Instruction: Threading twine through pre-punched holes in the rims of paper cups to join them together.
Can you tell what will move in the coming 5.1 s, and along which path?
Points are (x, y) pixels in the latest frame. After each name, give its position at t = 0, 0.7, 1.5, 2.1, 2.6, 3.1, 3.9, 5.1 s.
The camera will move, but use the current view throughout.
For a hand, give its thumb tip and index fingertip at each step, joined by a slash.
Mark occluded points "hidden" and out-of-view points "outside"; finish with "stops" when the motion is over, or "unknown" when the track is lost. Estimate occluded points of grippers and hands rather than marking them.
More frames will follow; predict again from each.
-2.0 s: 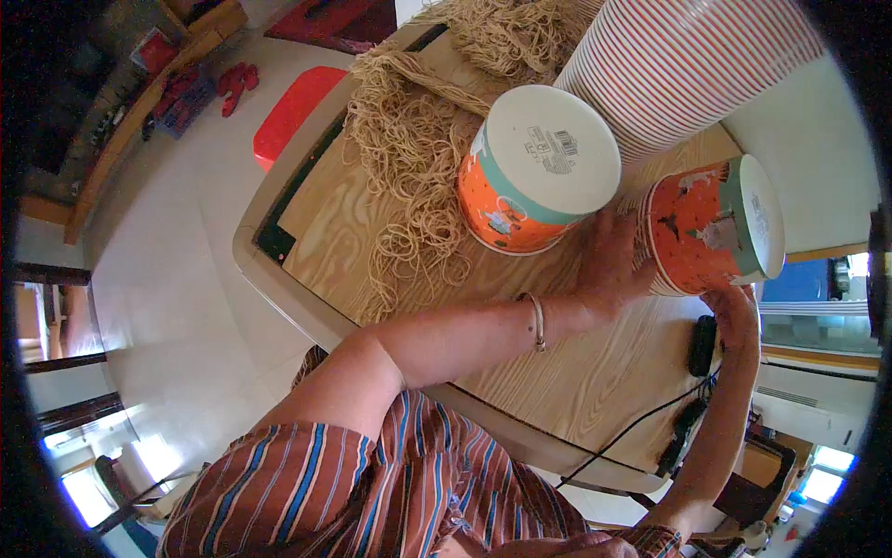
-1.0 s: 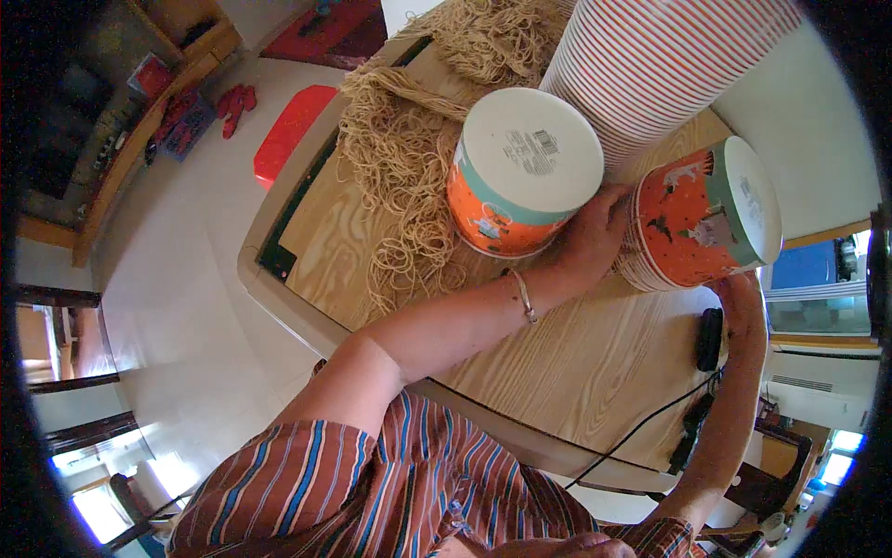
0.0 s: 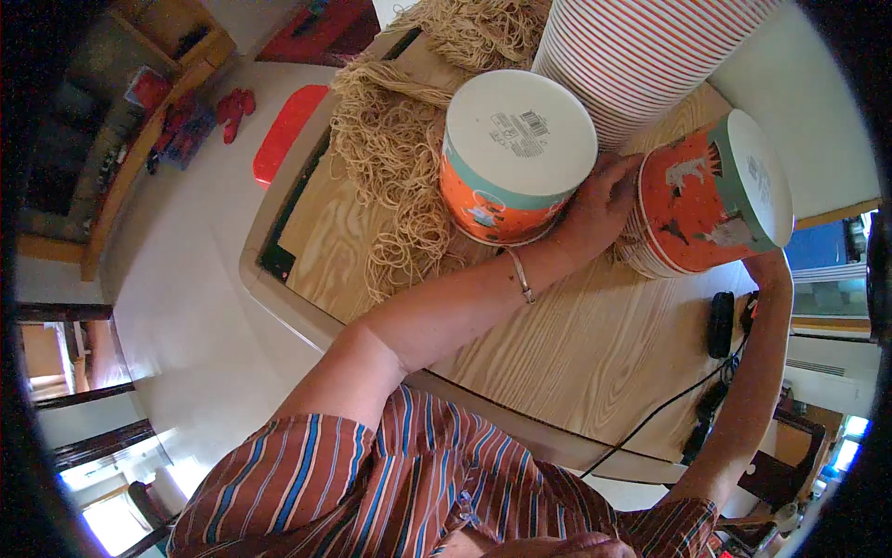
left hand: (628, 189)/(637, 160) (621, 189)/(628, 167) (619, 181)/(620, 169) (612, 220)/(613, 205) (618, 221)/(615, 212) (619, 230)/(613, 208) (620, 187)/(619, 158) (659, 240)/(654, 174)
right hand: (736, 231)/(736, 212) (723, 226)/(727, 203) (722, 248)/(720, 230) (725, 245)/(716, 230) (722, 257)/(718, 238) (712, 282)/(721, 244) (715, 261)/(745, 238) (737, 147)/(725, 116)

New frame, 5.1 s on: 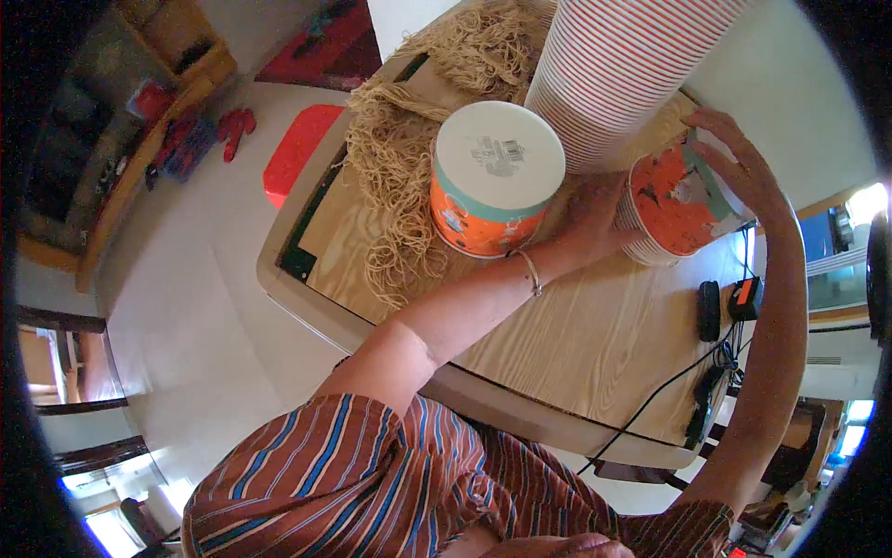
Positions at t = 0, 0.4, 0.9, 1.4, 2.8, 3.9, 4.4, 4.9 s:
orange paper cup with teal band: (495, 179) (495, 179) (495, 179) (498, 187) (591, 321) (560, 323) stops
left hand: (641, 236)/(633, 177) (613, 256)/(608, 203) (501, 240)/(515, 206) (517, 204)/(488, 95) (494, 272)/(529, 277) (401, 239)/(408, 227) (400, 273)/(406, 260) (391, 269)/(390, 257)
right hand: (705, 145)/(694, 120) (707, 115)/(704, 85) (580, 295)/(580, 285) (568, 265)/(569, 258) (658, 289)/(664, 270) (642, 340)/(649, 319) (427, 376)/(421, 360) (409, 342)/(404, 322)

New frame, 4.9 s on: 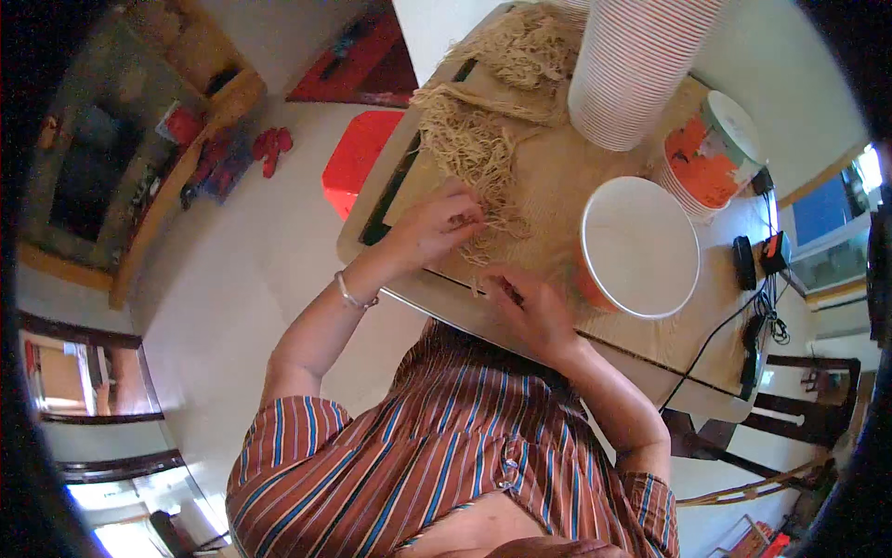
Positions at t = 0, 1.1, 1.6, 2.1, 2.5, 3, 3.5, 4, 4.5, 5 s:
strand of tan twine: hidden (489, 221) (527, 169) (630, 179) (646, 201) (671, 226) (622, 205) (620, 203) (632, 205) (622, 206)
left hand: (475, 229)/(473, 219) (468, 231)/(486, 212) (491, 189)/(506, 189) (492, 170)/(501, 161) (600, 193)/(614, 190) (593, 230)/(600, 235) (611, 214)/(608, 202) (603, 204)/(602, 195) (642, 188)/(607, 206) (627, 197)/(606, 213)
right hand: (494, 293)/(489, 275) (498, 222)/(504, 217) (549, 175)/(550, 172) (647, 164)/(648, 157) (667, 199)/(671, 193) (744, 243)/(743, 236) (631, 237)/(634, 185) (630, 212)/(633, 213) (637, 219)/(638, 226) (627, 219)/(634, 219)

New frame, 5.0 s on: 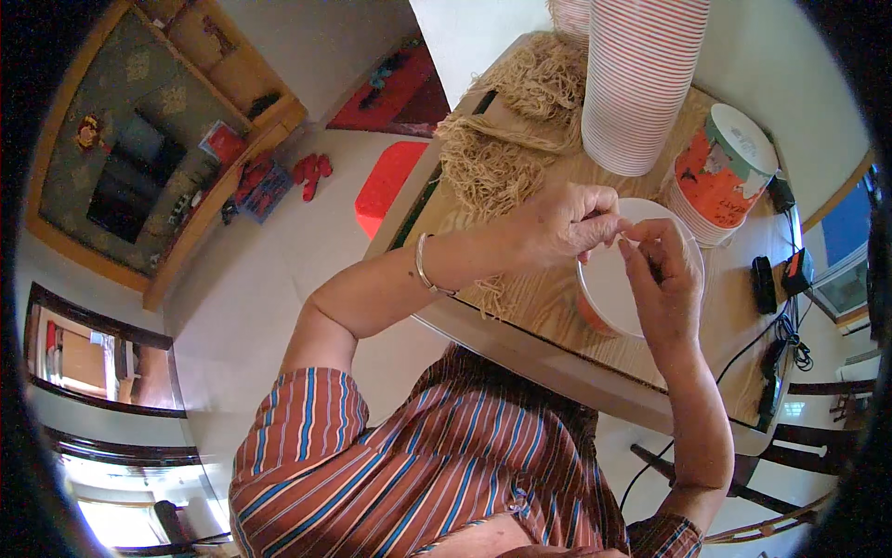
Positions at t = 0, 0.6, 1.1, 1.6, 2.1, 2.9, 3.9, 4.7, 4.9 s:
orange paper cup with teal band: (623, 273) (623, 273) (623, 273) (623, 273) (623, 273) (623, 273) (640, 294) (643, 300) (644, 301)
strand of tan twine: (622, 233) (622, 235) (619, 241) (621, 243) (616, 245) (616, 257) (592, 274) stops
left hand: (625, 224)/(607, 241) (616, 234)/(606, 241) (608, 243)/(605, 240) (607, 247)/(603, 240) (600, 250)/(603, 240) (578, 261)/(609, 255) (570, 279)/(578, 258) stops
right hand: (627, 246)/(635, 246) (631, 243)/(632, 248) (633, 246)/(629, 257) (631, 254)/(631, 248) (625, 252)/(624, 255) (624, 263)/(622, 274) (603, 276)/(607, 287) (603, 278)/(596, 292) (602, 279)/(598, 291)

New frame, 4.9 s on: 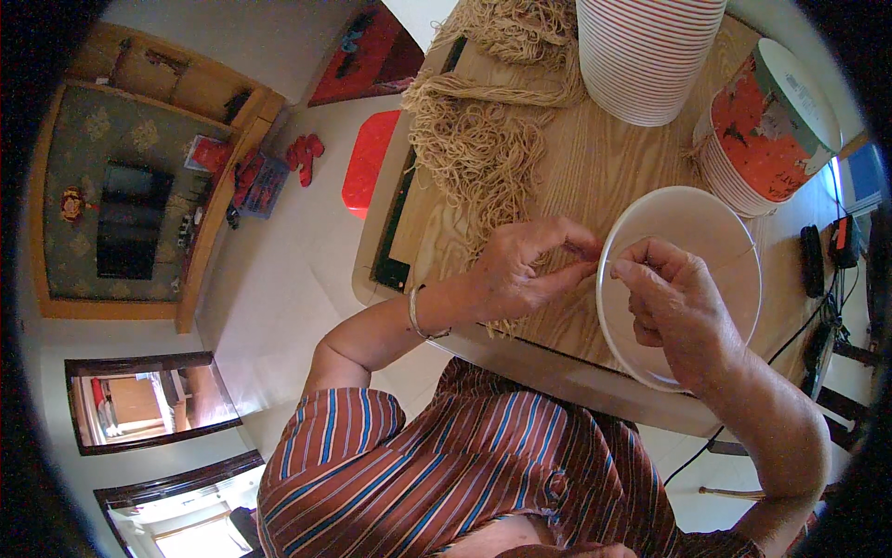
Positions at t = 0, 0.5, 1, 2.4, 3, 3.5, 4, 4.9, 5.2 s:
orange paper cup with teal band: (673, 287) (676, 289) (676, 286) (654, 296) stops
strand of tan twine: (609, 262) (607, 260) (605, 257) (633, 198) (646, 186) (647, 228) (646, 230) (632, 218) (631, 223)
left hand: (588, 270)/(593, 247) (589, 271)/(594, 251) (585, 272)/(593, 254) (645, 186)/(648, 176) (665, 188)/(665, 178) (629, 258)/(638, 242) (621, 264)/(627, 256) (621, 231)/(619, 223) (622, 216)/(622, 208)
right hand: (622, 267)/(618, 279) (614, 262)/(616, 273) (610, 259)/(614, 270) (638, 239)/(630, 204) (646, 232)/(645, 199) (647, 210)/(652, 235) (645, 213)/(644, 236) (644, 225)/(644, 233) (643, 231)/(648, 235)

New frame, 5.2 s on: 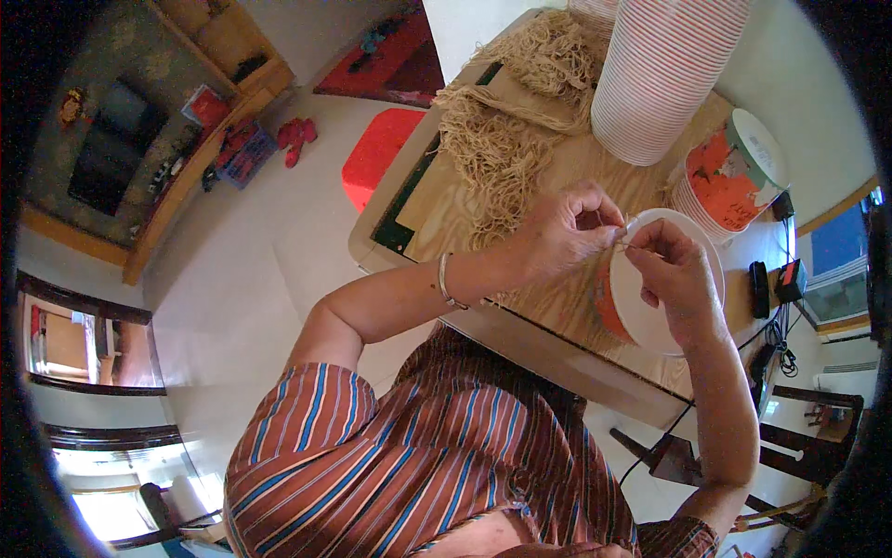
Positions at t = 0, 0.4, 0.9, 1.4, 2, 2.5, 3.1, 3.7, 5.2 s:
strand of tan twine: (623, 241) (632, 240) (633, 243) (636, 246) (638, 235) (636, 235) (642, 244) (634, 235) (646, 232)
left hand: (616, 234)/(616, 229) (624, 243)/(624, 233) (626, 248)/(628, 242) (625, 253)/(626, 244) (631, 237)/(632, 246) (631, 242)/(633, 244) (632, 254)/(628, 242) (625, 232)/(630, 237) (637, 246)/(638, 245)
right hand: (632, 249)/(636, 253) (639, 245)/(644, 244) (638, 244)/(644, 243) (644, 242)/(644, 247) (642, 237)/(642, 231) (646, 250)/(645, 242) (647, 242)/(646, 247) (651, 248)/(647, 247) (655, 242)/(658, 240)

